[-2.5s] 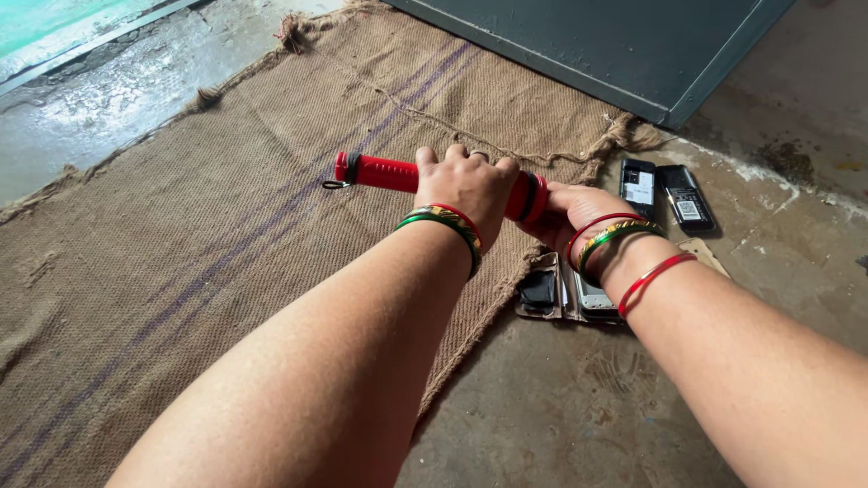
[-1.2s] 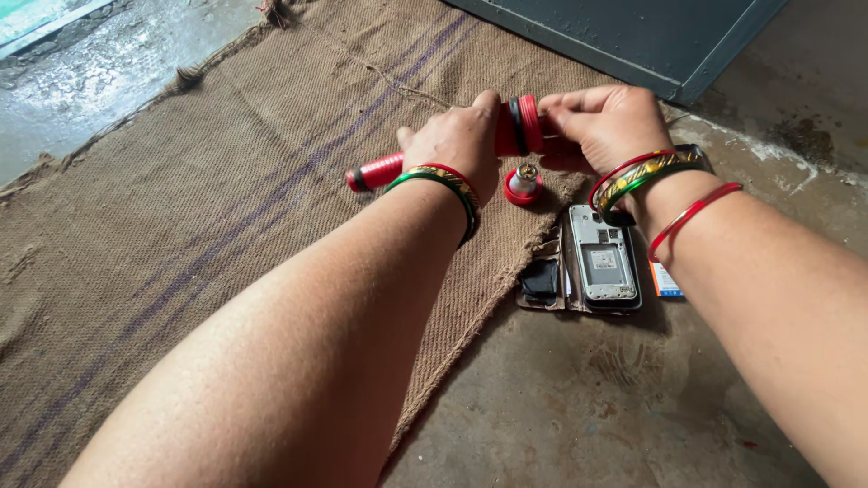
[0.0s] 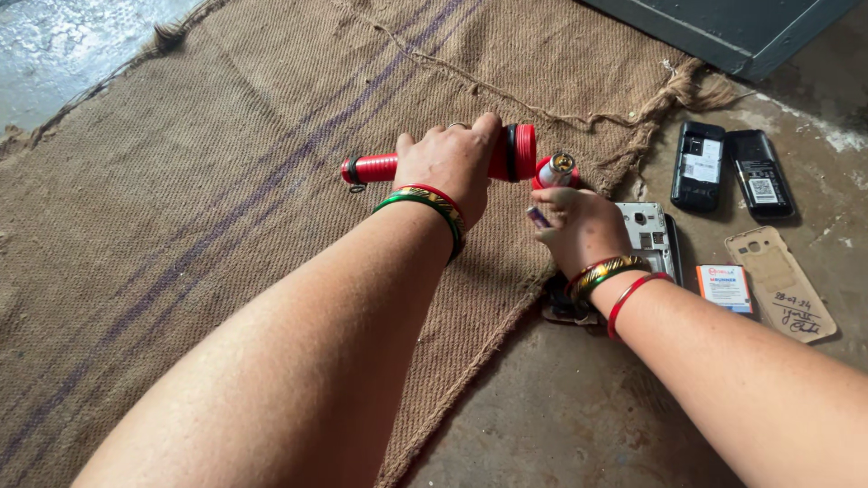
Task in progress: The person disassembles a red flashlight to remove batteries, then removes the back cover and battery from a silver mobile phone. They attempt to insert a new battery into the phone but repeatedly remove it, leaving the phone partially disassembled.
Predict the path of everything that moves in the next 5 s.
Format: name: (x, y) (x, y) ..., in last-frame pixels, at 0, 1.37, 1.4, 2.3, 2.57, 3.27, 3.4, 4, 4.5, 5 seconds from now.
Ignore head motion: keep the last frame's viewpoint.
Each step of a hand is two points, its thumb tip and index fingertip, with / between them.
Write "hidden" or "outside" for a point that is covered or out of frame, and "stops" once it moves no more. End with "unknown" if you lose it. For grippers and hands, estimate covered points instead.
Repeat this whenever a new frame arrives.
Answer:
red flashlight body: (441, 161) (478, 159) (481, 165) (518, 88) (510, 98) (493, 148) (472, 154) (512, 139) (449, 141) (445, 150)
blue AA battery: (538, 218) hidden hidden (494, 262) stops
blue AA battery: hidden hidden hidden hidden hidden hidden hidden hidden (584, 234) (564, 207)
left hand: (468, 175)/(485, 143) (523, 173)/(541, 142) (523, 173)/(538, 143) (555, 113)/(518, 55) (532, 126)/(502, 70) (511, 166)/(511, 119) (496, 171)/(510, 131) (558, 197)/(579, 161) (499, 165)/(523, 135) (484, 169)/(502, 141)
right hand: (533, 233)/(530, 203) (605, 151)/(591, 130) (607, 146)/(595, 126) (539, 228)/(544, 202) (525, 246)/(536, 203) (546, 234)/(535, 226) (563, 188)/(553, 183) (608, 185)/(593, 175) (602, 249)/(583, 214) (578, 210)/(569, 204)

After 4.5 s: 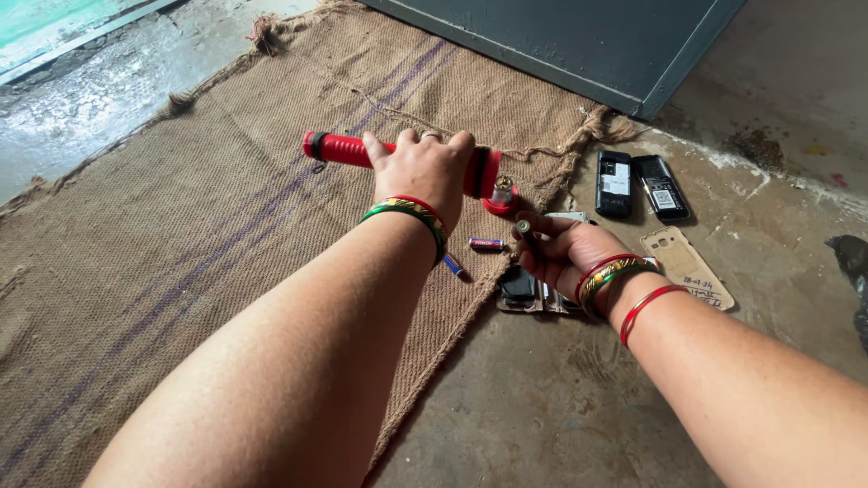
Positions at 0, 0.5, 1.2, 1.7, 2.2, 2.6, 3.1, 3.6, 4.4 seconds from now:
red flashlight body: (404, 160) (403, 167) (413, 164) (429, 149) (441, 151) (450, 168) (450, 159) (444, 148) (444, 148)
blue AA battery: (528, 236) (513, 218) (506, 234) (502, 227) (511, 229) (508, 229) (503, 224) stops
left hand: (444, 176)/(462, 153) (435, 182)/(449, 160) (433, 188)/(457, 157) (454, 188)/(462, 181) (461, 210)/(460, 198) (456, 212)/(473, 181) (475, 210)/(468, 177) (477, 165)/(454, 143) (508, 91)/(483, 45)
right hand: (541, 246)/(524, 219) (522, 217)/(515, 213) (510, 234)/(502, 223) (511, 229)/(505, 216) (519, 231)/(515, 216) (520, 228)/(516, 215) (512, 227)/(515, 216) (515, 216)/(510, 204) (538, 156)/(541, 122)

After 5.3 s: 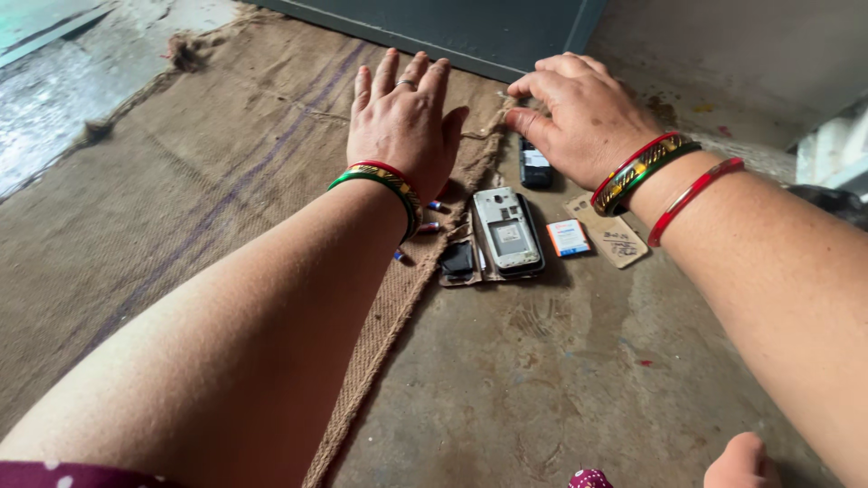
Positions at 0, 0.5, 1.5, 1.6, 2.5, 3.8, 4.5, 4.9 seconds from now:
silver smartphone: (506, 228) (506, 228) (506, 228) (506, 228) (506, 228) (492, 218) (491, 214) (489, 210)
left hand: (459, 112)/(440, 58) (450, 86)/(412, 30) (448, 130)/(422, 64) (455, 133)/(431, 65) (442, 192)/(468, 137) (474, 206)/(453, 196) (479, 204)/(452, 190) (488, 196)/(457, 179)
right hand: (511, 120)/(520, 90) (513, 122)/(525, 82) (522, 143)/(528, 102) (519, 144)/(524, 100) (516, 219)/(497, 151) (498, 220)/(511, 184) (499, 213)/(512, 195) (502, 202)/(504, 190)

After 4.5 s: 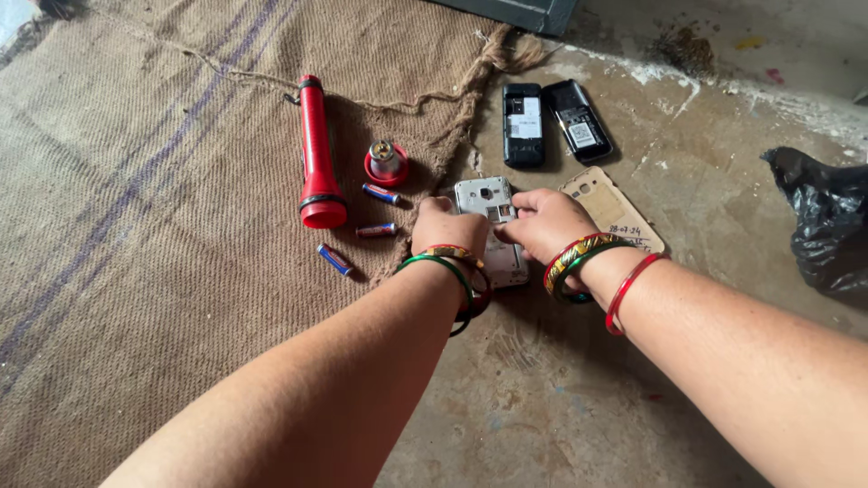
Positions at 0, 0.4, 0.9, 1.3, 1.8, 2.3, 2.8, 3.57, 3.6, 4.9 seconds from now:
silver smartphone: (490, 228) (486, 225) (489, 221) (493, 216) (478, 192) (477, 171) (432, 186) (454, 190) (456, 193) (473, 193)
left hand: (475, 222)/(442, 203) (485, 215)/(448, 192) (491, 213)/(455, 197) (498, 221)/(470, 201) (458, 176)/(451, 162) (442, 151)/(451, 144) (369, 140)/(460, 147) (406, 145)/(477, 158) (409, 146)/(480, 160) (432, 150)/(491, 164)
right hand: (499, 232)/(513, 204) (502, 219)/(503, 201) (503, 223)/(495, 223) (501, 232)/(499, 212) (506, 257)/(497, 190) (512, 240)/(509, 153) (486, 253)/(469, 164) (520, 237)/(492, 175) (518, 238)/(490, 176) (577, 277)/(552, 230)

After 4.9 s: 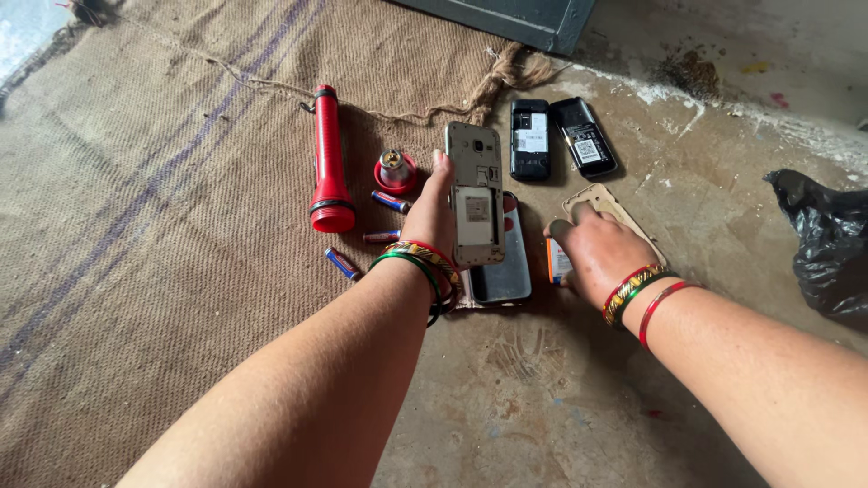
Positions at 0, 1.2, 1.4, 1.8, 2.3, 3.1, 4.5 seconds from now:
silver smartphone: (475, 194) (458, 196) (459, 206) (457, 207) (460, 216) (472, 227) (456, 158)
white and orange phone battery: (560, 260) (510, 224) (506, 221) (494, 236) (482, 245) (472, 262) (456, 219)
left hand: (438, 152)/(493, 167) (468, 183)/(468, 183) (429, 163)/(476, 183) (403, 158)/(467, 179) (405, 163)/(481, 196) (446, 182)/(504, 206) (422, 129)/(459, 153)
right hand: (572, 278)/(550, 232) (528, 217)/(514, 193) (516, 214)/(503, 196) (501, 205)/(477, 205) (500, 219)/(479, 205) (479, 226)/(470, 211) (476, 221)/(448, 181)

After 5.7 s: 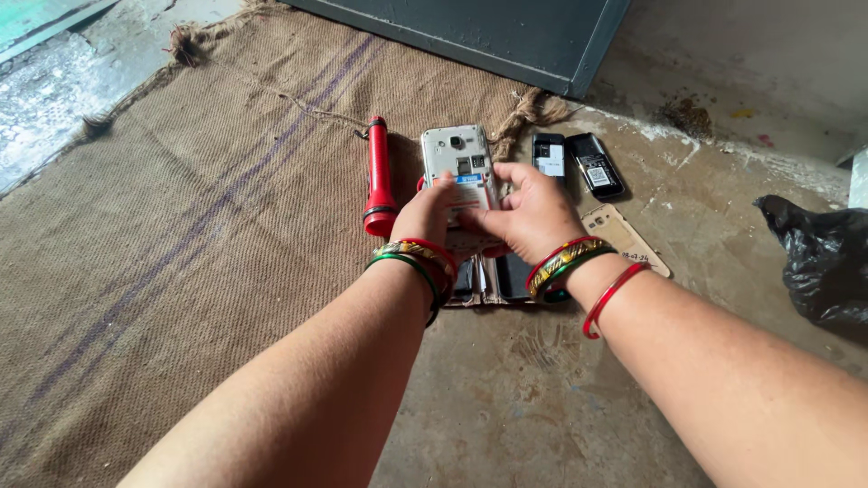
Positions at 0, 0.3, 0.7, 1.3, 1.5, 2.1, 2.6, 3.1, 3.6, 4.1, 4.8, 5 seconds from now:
silver smartphone: (461, 183) (480, 178) (483, 143) (469, 148) (465, 162) (437, 167) (456, 181) (450, 178) (459, 176) (466, 186) (468, 193) (460, 185)
white and orange phone battery: (468, 194) (481, 191) (484, 161) (477, 165) (471, 176) (447, 178) (459, 200) (451, 191) (461, 195) (469, 174) (472, 218) (470, 206)
left hand: (450, 178)/(465, 186) (487, 193)/(483, 178) (488, 162)/(470, 144) (489, 175)/(466, 176) (480, 159)/(458, 165) (382, 125)/(445, 133) (414, 125)/(481, 157) (430, 125)/(477, 161) (416, 122)/(476, 152) (425, 130)/(493, 154) (424, 129)/(509, 190) (429, 129)/(498, 157)
right hand: (467, 213)/(473, 172) (500, 195)/(501, 165) (507, 199)/(497, 151) (504, 184)/(496, 167) (499, 194)/(489, 178) (471, 205)/(485, 154) (480, 223)/(459, 160) (476, 218)/(464, 163) (475, 219)/(465, 165) (484, 180)/(454, 147) (485, 219)/(468, 194) (479, 198)/(462, 167)

